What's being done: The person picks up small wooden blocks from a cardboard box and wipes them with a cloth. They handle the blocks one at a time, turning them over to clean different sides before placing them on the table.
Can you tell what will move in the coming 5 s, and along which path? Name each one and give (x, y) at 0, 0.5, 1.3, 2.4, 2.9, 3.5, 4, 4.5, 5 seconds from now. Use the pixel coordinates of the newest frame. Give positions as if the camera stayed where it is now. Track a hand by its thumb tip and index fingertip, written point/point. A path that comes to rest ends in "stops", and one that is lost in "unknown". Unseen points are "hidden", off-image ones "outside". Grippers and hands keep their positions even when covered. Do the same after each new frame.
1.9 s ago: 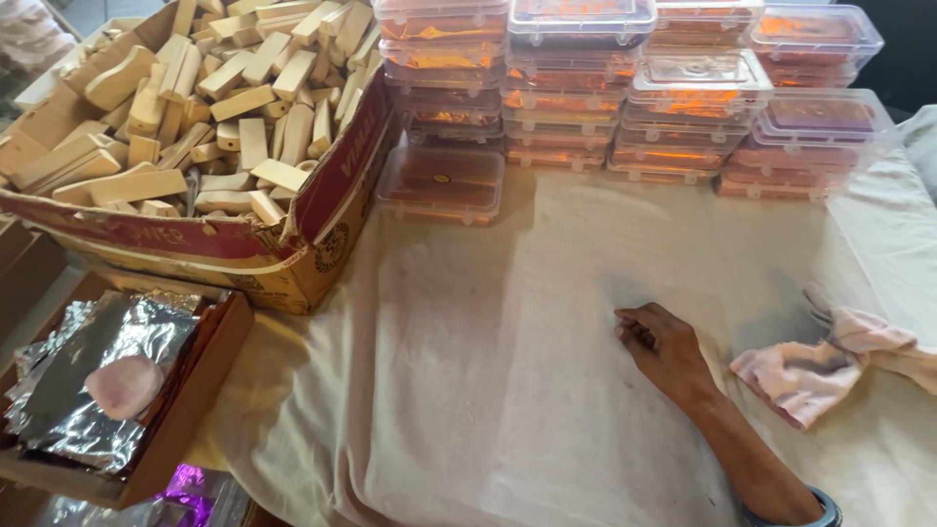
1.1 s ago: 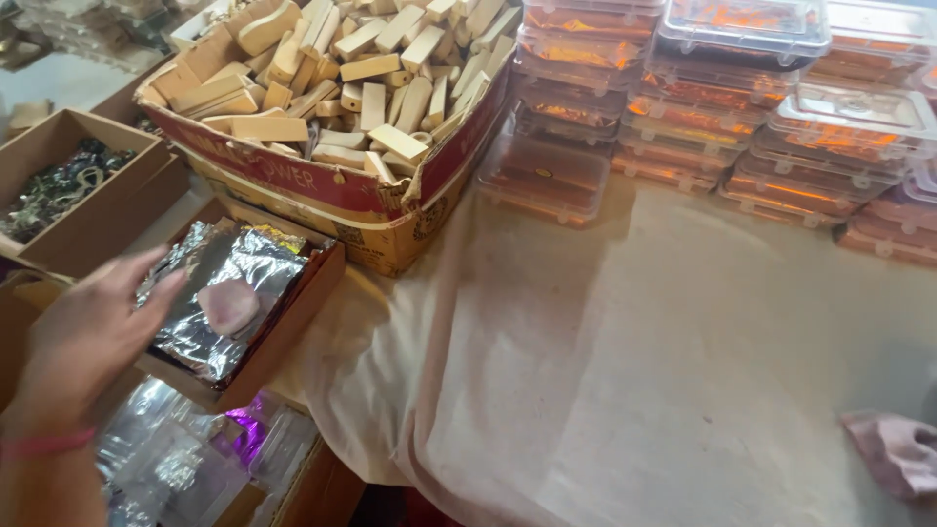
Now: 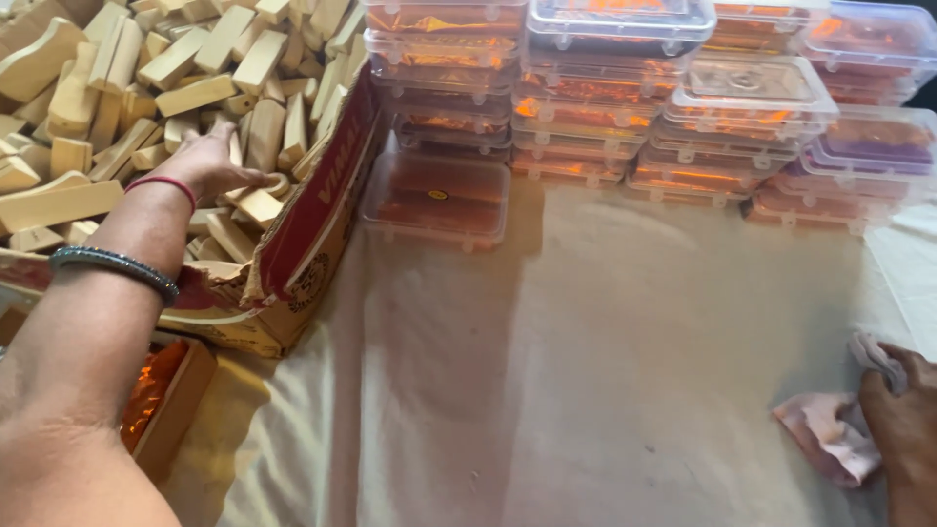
pink cloth: (840, 420) (830, 412) (845, 416) (847, 407) (872, 388) (789, 355) (731, 360) (736, 373) (739, 369)
grooved wooden block: (259, 206) (259, 206) (217, 228) (576, 279) (782, 306) (655, 360) (662, 367) stops
flat wooden block: (252, 181) (251, 187) hidden (695, 401) (863, 407) (863, 401) stops
left hand: (279, 181)/(232, 123) (272, 203)/(263, 185) (212, 245)/(227, 196) (616, 374)/(606, 345) (791, 388)/(799, 348) (650, 391)/(657, 348) (645, 389)/(648, 364) stops
right hand: (878, 376)/(884, 357) (867, 371)/(877, 355) (870, 373)/(881, 352) (829, 383)/(881, 340) (873, 384)/(882, 347) (822, 360)/(846, 332) (705, 393)/(693, 345) (699, 396)/(692, 360) (715, 402)/(705, 364)

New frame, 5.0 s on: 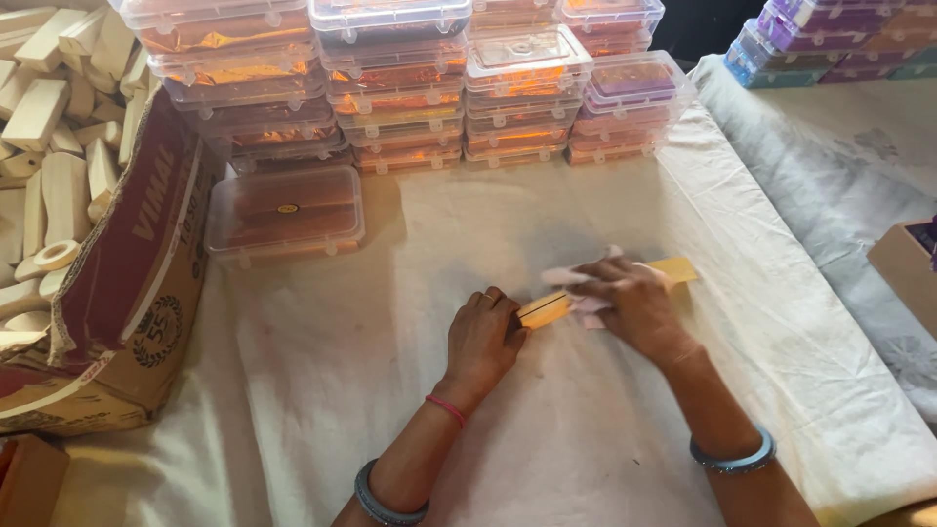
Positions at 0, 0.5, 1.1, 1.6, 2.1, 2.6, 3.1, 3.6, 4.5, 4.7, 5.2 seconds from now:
pink cloth: (589, 287) (574, 293) (576, 282) (568, 300) (577, 284) (550, 295) (554, 292) (569, 284) (559, 285) (557, 284) (568, 282)
grooved wooden block: (543, 309) (516, 314) (522, 299) (531, 286) (521, 288) (519, 290) (517, 292) (515, 294) stops
left hand: (526, 330)/(519, 313) (523, 329)/(517, 281) (510, 303)/(499, 261) (506, 323)/(498, 256) (509, 300)/(505, 271) (517, 316)/(515, 284) (519, 301)/(514, 274) (521, 309)/(518, 299) (514, 307)/(512, 281) stops
right hand: (579, 319)/(562, 291) (548, 329)/(526, 309) (559, 312)/(543, 288) (534, 335)/(509, 321) (580, 298)/(558, 262) (537, 335)/(506, 313) (550, 319)/(519, 284) (563, 309)/(540, 270) (547, 318)/(520, 286) (548, 318)/(518, 292) (547, 313)/(522, 281)

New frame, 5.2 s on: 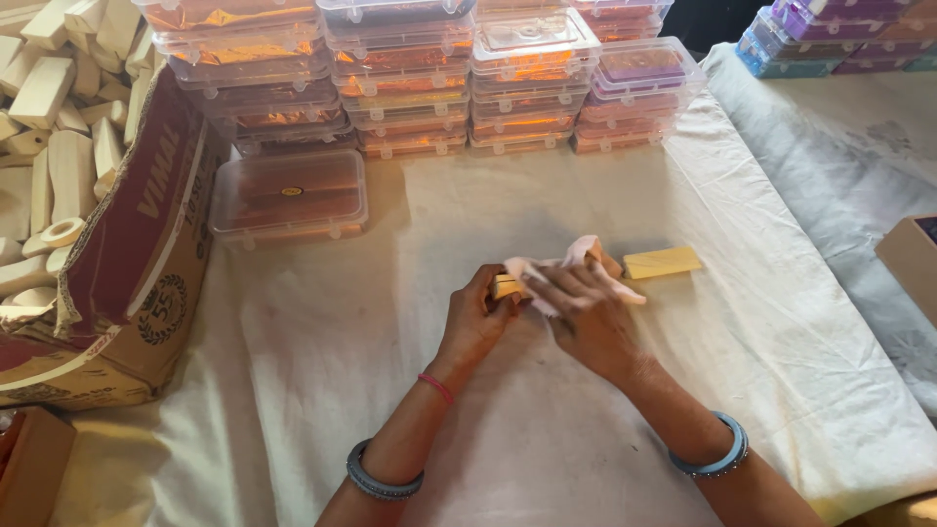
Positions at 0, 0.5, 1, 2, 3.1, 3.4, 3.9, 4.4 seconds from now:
pink cloth: (571, 274) (562, 282) (539, 286) (516, 313) (540, 289) (503, 337) (519, 316) (545, 289)
grooved wooden block: (509, 285) (489, 266) (492, 290) (496, 306) (493, 304) (483, 289) (493, 301) (506, 305)
left hand: (512, 294)/(509, 275) (481, 262)/(469, 250) (469, 258)/(475, 250) (460, 261)/(507, 259) (481, 262)/(506, 287) (470, 260)/(494, 283) (477, 262)/(509, 283) (496, 268)/(513, 290)
right hand: (549, 304)/(524, 272) (555, 308)/(545, 261) (540, 304)/(532, 271) (521, 342)/(496, 310) (532, 300)/(533, 257) (507, 351)/(486, 314) (517, 330)/(507, 291) (542, 307)/(530, 266)

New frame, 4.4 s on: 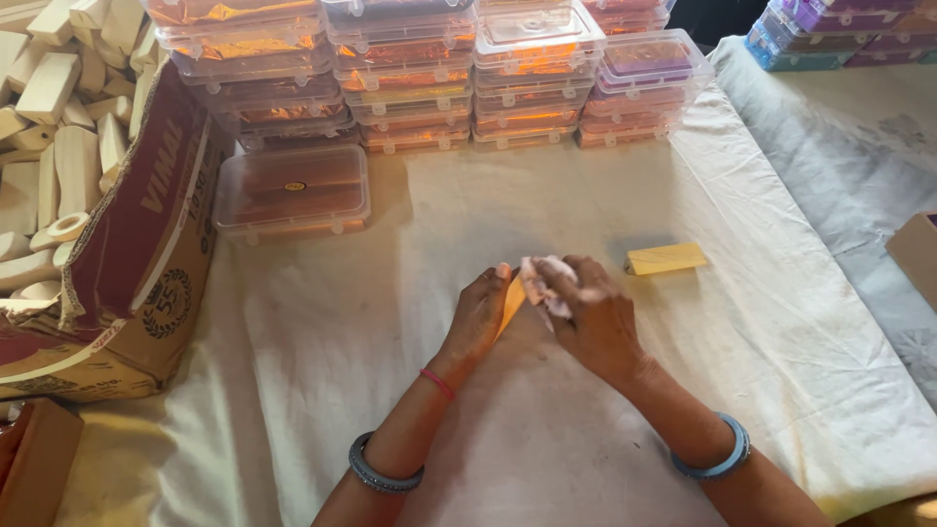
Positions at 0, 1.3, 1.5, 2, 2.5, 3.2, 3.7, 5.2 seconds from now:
pink cloth: (550, 285) (506, 352) (529, 308) (512, 317) (499, 338) (533, 299) (530, 315) (543, 301)
grooved wooden block: (511, 302) (486, 289) (497, 302) (491, 294) (472, 286) (502, 320) (493, 300) (497, 315)
left hand: (501, 264)/(518, 286) (479, 253)/(494, 269) (483, 257)/(499, 267) (479, 258)/(496, 259) (452, 252)/(462, 258) (490, 262)/(521, 269) (492, 259)/(512, 257) (500, 264)/(522, 280)
right hand: (547, 303)/(535, 262) (512, 364)/(487, 344) (519, 325)/(512, 297) (507, 331)/(499, 294) (509, 353)/(477, 332) (522, 320)/(515, 280) (526, 313)/(519, 276) (545, 302)/(539, 264)

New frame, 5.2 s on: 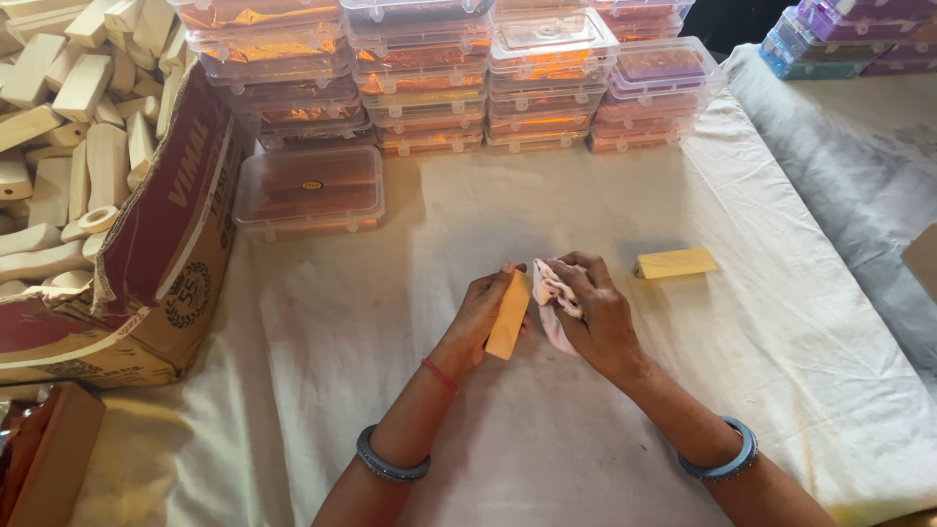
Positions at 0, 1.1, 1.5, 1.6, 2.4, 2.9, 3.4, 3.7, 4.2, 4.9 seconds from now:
pink cloth: (555, 302) (565, 294) (535, 326) (527, 326) (541, 309) (557, 299) (551, 309) (531, 315) (512, 344) (526, 331)
grooved wooden block: (508, 315) (519, 318) (504, 305) (498, 299) (487, 293) (519, 319) (515, 322) (507, 313) (489, 297) (502, 293)
left hand: (512, 264)/(534, 281) (528, 273)/(547, 289) (495, 258)/(520, 277) (485, 257)/(511, 265) (476, 250)/(501, 266) (540, 295)/(553, 290) (515, 268)/(536, 297) (495, 264)/(516, 287) (465, 256)/(495, 263) (483, 257)/(512, 271)
right hand: (556, 303)/(551, 265) (567, 289)/(561, 246) (534, 323)/(519, 278) (521, 334)/(507, 293) (534, 321)/(518, 299) (558, 300)/(546, 262) (546, 298)/(542, 271) (537, 330)/(519, 289) (504, 364)/(486, 345) (521, 339)/(506, 309)

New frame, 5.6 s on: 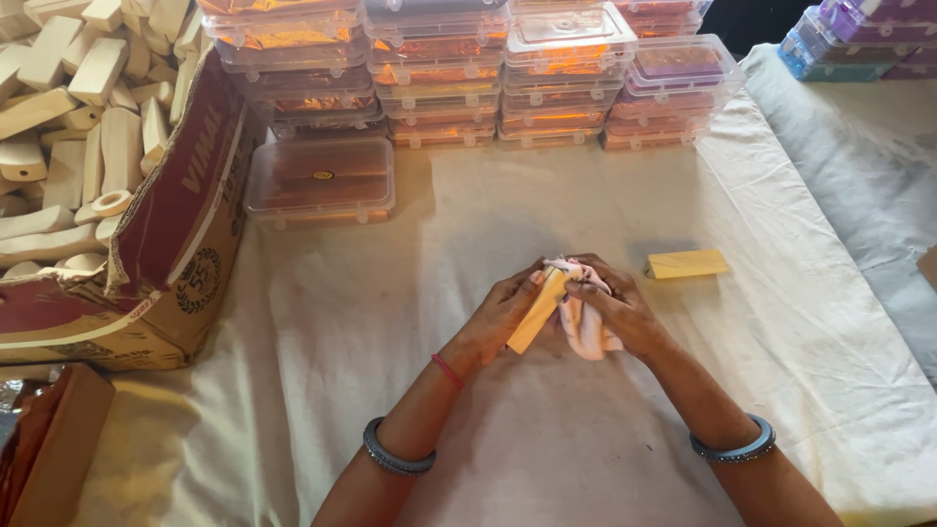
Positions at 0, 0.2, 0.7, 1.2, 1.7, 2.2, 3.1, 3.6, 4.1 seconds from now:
pink cloth: (584, 307) (581, 304) (526, 336) (519, 339) (541, 326) (545, 308) (521, 340) (523, 338) (534, 328)
grooved wooden block: (536, 310) (533, 306) (515, 278) (504, 284) (509, 290) (522, 301) (503, 281) (499, 283) (521, 275)
left hand: (540, 271)/(557, 268) (533, 268)/(545, 257) (498, 250)/(519, 254) (487, 256)/(512, 257) (493, 251)/(522, 253) (510, 254)/(545, 269) (487, 254)/(505, 254) (482, 254)/(498, 252) (497, 251)/(529, 248)
right hand: (575, 289)/(562, 272) (567, 288)/(563, 271) (524, 345)/(507, 312) (515, 353)/(501, 329) (530, 336)/(518, 322) (535, 325)/(525, 290) (519, 350)/(505, 314) (513, 350)/(500, 331) (531, 335)/(515, 308)

